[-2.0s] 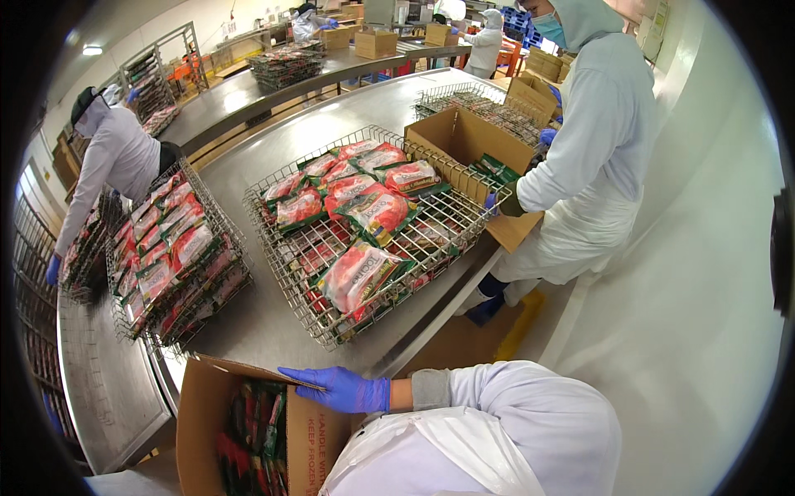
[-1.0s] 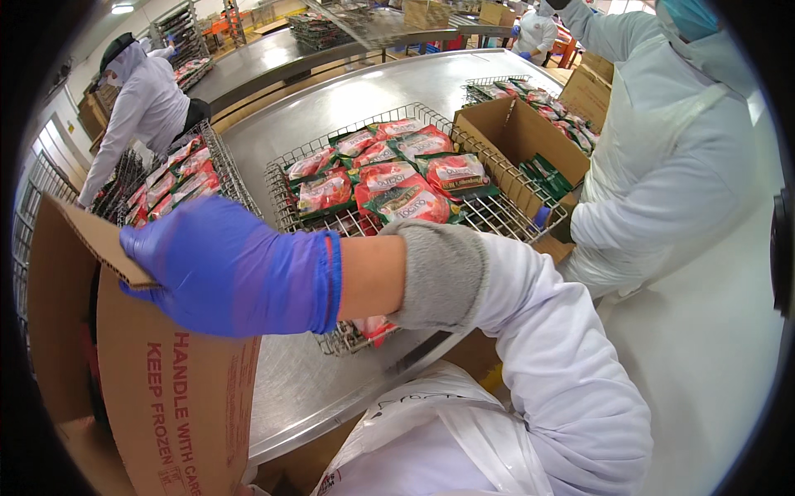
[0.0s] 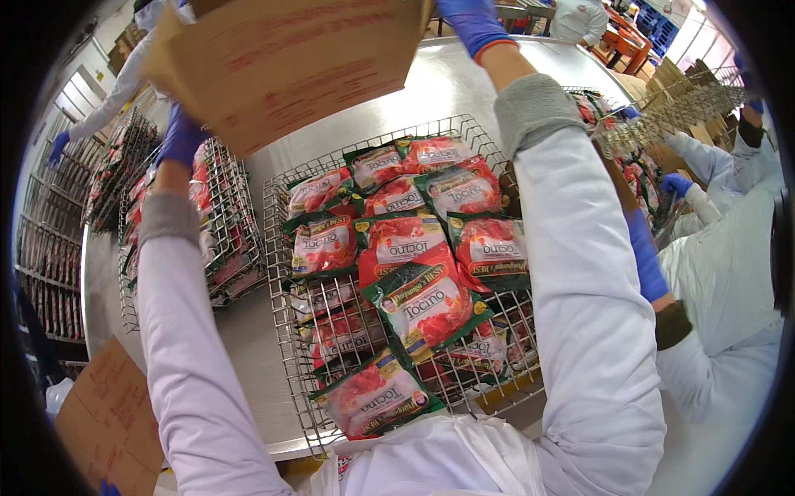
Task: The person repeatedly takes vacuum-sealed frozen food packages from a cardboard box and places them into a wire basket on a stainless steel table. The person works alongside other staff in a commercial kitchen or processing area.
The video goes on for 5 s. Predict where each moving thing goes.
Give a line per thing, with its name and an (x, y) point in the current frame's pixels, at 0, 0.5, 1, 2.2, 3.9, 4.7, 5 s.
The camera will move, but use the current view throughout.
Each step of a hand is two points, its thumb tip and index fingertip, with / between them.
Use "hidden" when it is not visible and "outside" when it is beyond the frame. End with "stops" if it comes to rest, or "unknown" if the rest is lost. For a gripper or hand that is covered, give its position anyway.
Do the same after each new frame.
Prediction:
cardboard box with red print: (292, 62) (357, 90) stops
cardboard box with red print: hidden hidden hidden hidden outside (183, 377) (152, 486)
wire basket: (671, 112) (671, 112) (551, 119) (136, 196) (90, 297) stops
left hand: (183, 87)/(197, 91) (399, 4)/outside (595, 165)/(538, 132) (151, 202)/(150, 197) (189, 404)/(188, 393) (214, 464)/(208, 438) outside
right hand: outside (449, 110)/(450, 92) (606, 335)/(595, 301) (415, 429)/(427, 404) outside (386, 475)/(375, 424) outside

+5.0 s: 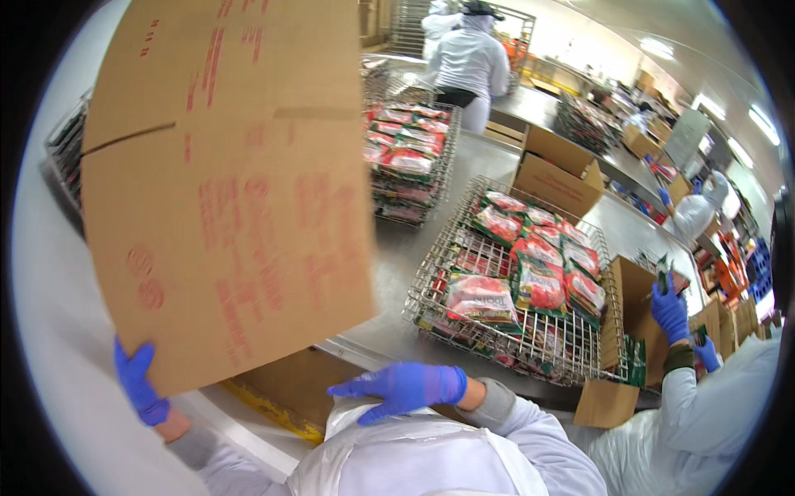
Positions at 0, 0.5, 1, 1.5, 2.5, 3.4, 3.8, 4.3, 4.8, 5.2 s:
cardboard box with red print: (230, 186) (340, 304) (298, 275) (303, 282) (300, 245) (339, 239) (329, 251) (349, 258) (356, 239) (356, 239)
bunch of red-green tocino packs: (481, 300) (481, 300) (481, 300) (481, 300) (481, 300) (481, 300) (481, 300) (481, 300) (491, 301) (556, 262)
left hand: (155, 345)/(147, 313) (283, 387)/(326, 335) (333, 311)/(332, 296) (272, 209)/(275, 204) (266, 210)/(258, 199) (331, 262)/(336, 249) (331, 320)/(319, 308) (329, 319)/(315, 311) (483, 308)/(487, 283) (545, 272)/(540, 262)
right hand: (362, 402)/(336, 369) (307, 313)/(292, 268) (331, 292)/(348, 306) (290, 249)/(309, 260) (325, 299)/(357, 273) (370, 265)/(387, 231) (373, 269)/(382, 234) (376, 337)/(390, 320) (579, 307)/(585, 264) (581, 311)/(585, 270)

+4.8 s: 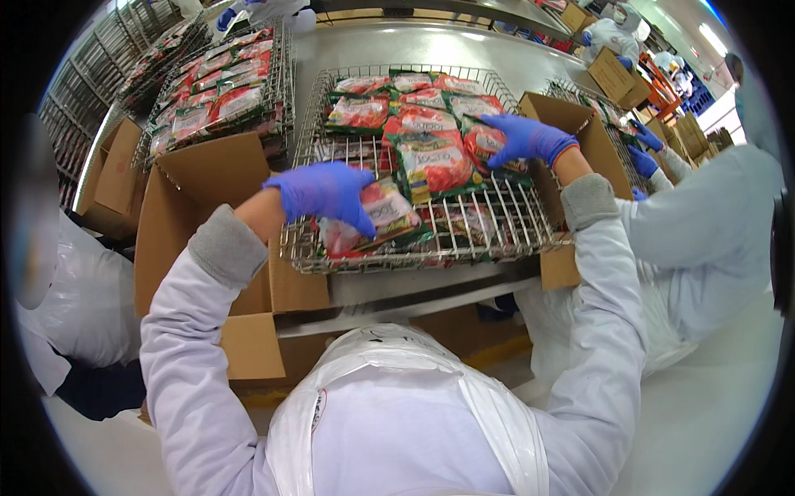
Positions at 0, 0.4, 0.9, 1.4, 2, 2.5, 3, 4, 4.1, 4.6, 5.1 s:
bunch of red-green tocino packs: (373, 217) (433, 135) (441, 200) (439, 189) (414, 141) (365, 126) (190, 240) (148, 271) (165, 261) (257, 262) (263, 275)
bunch of red-green tocino packs: (494, 146) (496, 146) (476, 123) (474, 128) (485, 167) (502, 140) (363, 179) (261, 246) (272, 263) (287, 247) (297, 271)
left hand: (368, 228)/(362, 194) (425, 150)/(417, 139) (438, 205)/(465, 148) (444, 190)/(445, 129) (405, 145)/(400, 131) (348, 149)/(343, 130) (188, 248)/(186, 235) (148, 288)/(145, 280) (158, 282)/(152, 272) (247, 260)/(234, 235) (251, 257)/(252, 254)
right hand: (489, 168)/(478, 117) (496, 170)/(481, 122) (480, 134)/(464, 101) (474, 134)/(457, 105) (496, 175)/(488, 133) (519, 141)/(516, 105) (353, 197)/(342, 159) (247, 251)/(246, 238) (256, 263)/(254, 252) (284, 262)/(265, 258) (254, 231)/(276, 237)

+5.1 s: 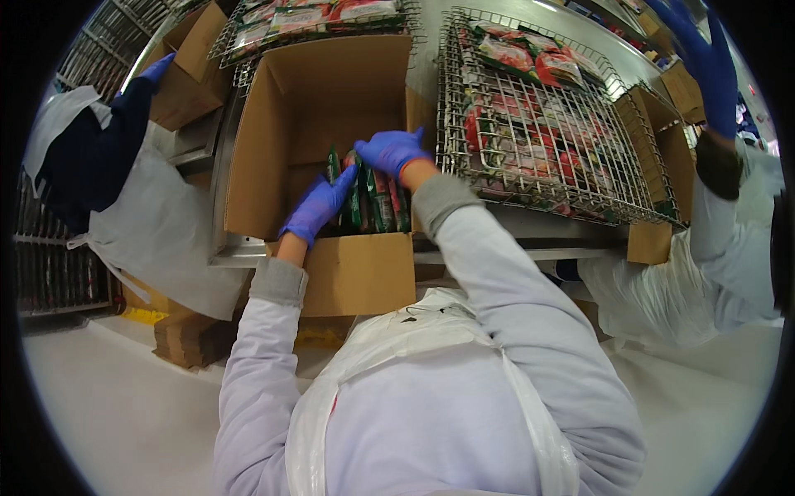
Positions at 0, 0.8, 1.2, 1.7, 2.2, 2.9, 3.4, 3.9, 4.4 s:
bunch of red-green tocino packs: (506, 56) (506, 56) (506, 56) (507, 59) (513, 46) (532, 53) (492, 23) (300, 173) (332, 172)
bunch of red-green tocino packs: (586, 68) (586, 68) (586, 68) (582, 78) (583, 70) (573, 124) (587, 130) (380, 51) (522, 108)
left hand: (358, 170)/(346, 170) (447, 27)/(435, 1) (373, 0)/(359, 0) (509, 80)/(503, 52) (502, 51)/(498, 36) (515, 63)/(517, 45) (472, 6)/outside (301, 165)/(280, 159) (338, 183)/(323, 165)
right hand: (358, 144)/(377, 156) (607, 127)/(598, 111) (598, 79)/(598, 73) (570, 85)/(559, 55) (585, 67)/(576, 59) (583, 136)/(551, 73) (606, 143)/(598, 98) (422, 61)/(380, 1) (512, 138)/(548, 59)

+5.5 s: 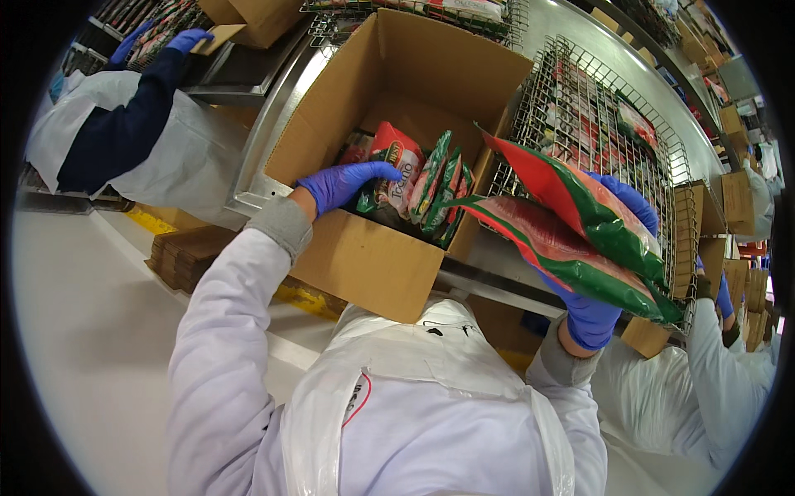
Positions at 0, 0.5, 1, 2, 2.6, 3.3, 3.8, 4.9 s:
wire basket: (596, 161) (596, 161) (596, 161) (596, 161) (596, 161) (596, 161) (618, 199) (627, 192)
bunch of red-green tocino packs: (391, 174) (393, 171) (382, 168) hidden (375, 178) (376, 188) stops
bunch of red-green tocino packs: (571, 229) (572, 231) (557, 265) (319, 172) (340, 170) stops
left hand: (398, 177)/(406, 171) (394, 176)/(400, 168) (409, 170)/(385, 142) (398, 196)/(383, 180) (384, 212)/(378, 178) (472, 72)/(476, 25) (615, 125)/(624, 105) (545, 149)/(536, 155)
right hand: (536, 255)/(600, 187) (561, 269)/(607, 203) (580, 285)/(614, 225) (346, 158)/(324, 140) (388, 133)/(401, 138) (662, 287)/(691, 254) (653, 296)/(663, 283) (692, 292)/(679, 318)

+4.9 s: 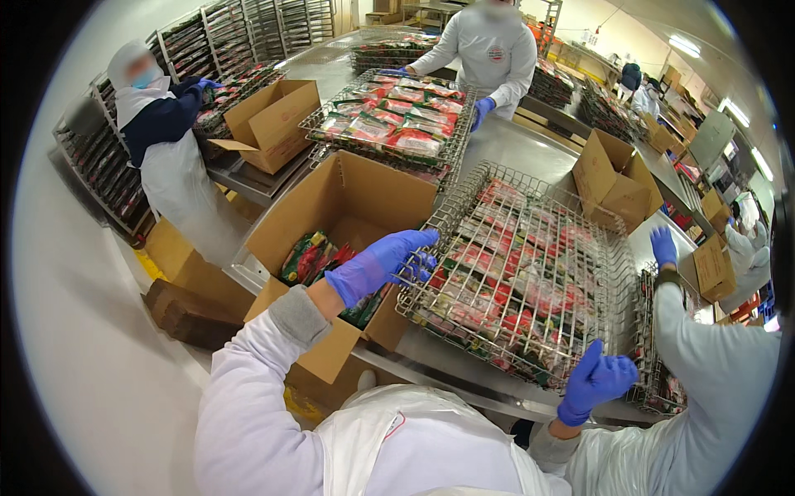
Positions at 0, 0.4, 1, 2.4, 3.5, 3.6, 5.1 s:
wire basket: (522, 273) (493, 197) (356, 78) (425, 95) stops
bunch of red-green tocino packs: hidden (467, 297) (467, 297) (476, 299) (491, 284) (482, 271) (376, 236)
bunch of red-green tocino packs: hidden (546, 293) (546, 293) (546, 293) (572, 321) (572, 319) (527, 299)
left hand: (434, 243)/(436, 251) (357, 233)/(372, 193) (300, 111)/(298, 99) (469, 287)/(494, 251) (447, 292)/(465, 276) (446, 284)/(463, 266) (388, 205)/(376, 198)
right hand: (601, 340)/(593, 370) (661, 341)/(648, 360) (472, 111)/(486, 70) (568, 344)/(576, 325) (575, 320)/(580, 298) (576, 321)/(581, 298) (520, 253)/(538, 224)

